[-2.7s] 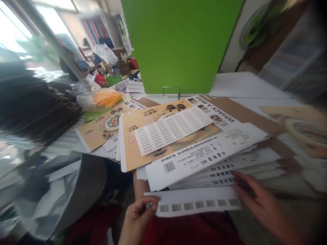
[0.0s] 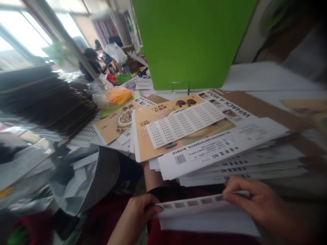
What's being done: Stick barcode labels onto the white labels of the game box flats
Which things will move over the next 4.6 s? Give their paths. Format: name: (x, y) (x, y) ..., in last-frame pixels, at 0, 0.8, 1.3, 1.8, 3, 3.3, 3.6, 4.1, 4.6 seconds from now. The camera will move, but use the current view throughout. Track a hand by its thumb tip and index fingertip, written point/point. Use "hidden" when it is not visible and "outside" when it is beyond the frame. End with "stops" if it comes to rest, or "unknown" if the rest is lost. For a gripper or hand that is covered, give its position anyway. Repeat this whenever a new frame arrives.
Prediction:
barcode label sheet: (202, 213) (191, 209) (187, 209) (151, 202) (148, 197) (148, 197) (149, 196) (147, 193) (153, 187)
left hand: (159, 208)/(159, 212) (180, 193)/(182, 201) (178, 191)/(180, 203) (181, 194)/(185, 199) (181, 186)/(185, 187) (181, 186)/(185, 187) (182, 183)/(186, 185) (180, 178)/(186, 177) (190, 177)/(189, 179)
right hand: (223, 193)/(231, 201) (207, 183)/(203, 179) (206, 183)/(196, 182) (188, 154)/(190, 160) (182, 149)/(186, 154) (182, 149)/(185, 154) (181, 149)/(184, 153) (184, 155)/(183, 149) (226, 155)/(226, 152)

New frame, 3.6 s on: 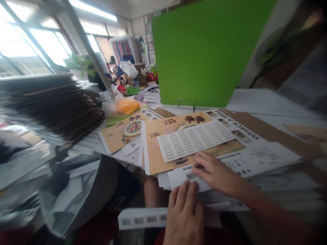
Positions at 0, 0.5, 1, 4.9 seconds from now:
barcode label sheet: (160, 219) (158, 215) (162, 208) outside
small number label sheet: (196, 141) (196, 141) (196, 141) (287, 239)
whack-a-mole game box flat: (127, 130) (127, 130) (127, 130) (189, 149)
left hand: (198, 207)/(201, 209) (195, 200)/(200, 199) (204, 200)/(201, 202) (210, 226)/(213, 236)
right hand: (194, 166)/(197, 172) (198, 173)/(196, 167) (244, 179)/(243, 175) (296, 166)/(258, 151)

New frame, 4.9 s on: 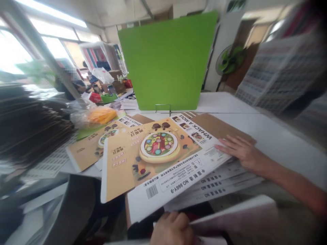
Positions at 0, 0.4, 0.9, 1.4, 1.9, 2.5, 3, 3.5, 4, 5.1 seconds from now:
barcode label sheet: (204, 242) (141, 240) outside outside outside (132, 244) (133, 240) (134, 234) (131, 237) (185, 243)
small number label sheet: (235, 218) (210, 195) (223, 188) (220, 192) (202, 196) (201, 208) (199, 209) (192, 204) (187, 201) (201, 191)
left hand: (182, 226)/(183, 235) (186, 217)/(186, 226) (191, 225)/(187, 231) (191, 226)/(185, 235) (185, 225)/(183, 233) (185, 223)/(189, 235) (184, 220)/(189, 231) (183, 217)/(187, 228) (180, 216)/(186, 225) (180, 221)/(178, 231)
right hand: (241, 155)/(216, 147) (239, 183)/(219, 173) (201, 200)/(192, 200) (202, 210)/(192, 207) (201, 206)/(196, 210) (179, 177)/(183, 184) (179, 177)/(182, 184) (180, 177)/(182, 183) (180, 178)/(180, 176) (202, 212)/(196, 210)

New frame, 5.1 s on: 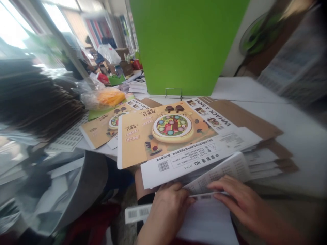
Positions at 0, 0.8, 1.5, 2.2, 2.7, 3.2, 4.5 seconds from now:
barcode label sheet: (197, 216) (200, 216) (199, 217) (144, 223) (134, 220) (133, 218) (132, 216)
small number label sheet: (217, 174) (217, 174) (217, 174) (201, 190) (200, 188) (198, 187) (189, 190)
left hand: (191, 198)/(189, 206) (191, 196)/(189, 208) (192, 198)/(190, 210) (190, 203)/(188, 214) (180, 200)/(183, 211) (180, 197)/(183, 208) (180, 195)/(181, 206)
right hand: (216, 193)/(209, 191) (217, 193)/(206, 189) (218, 194)/(206, 190) (209, 179)/(210, 182) (166, 158)/(171, 163) (165, 159)/(170, 163) (161, 163)/(163, 155)

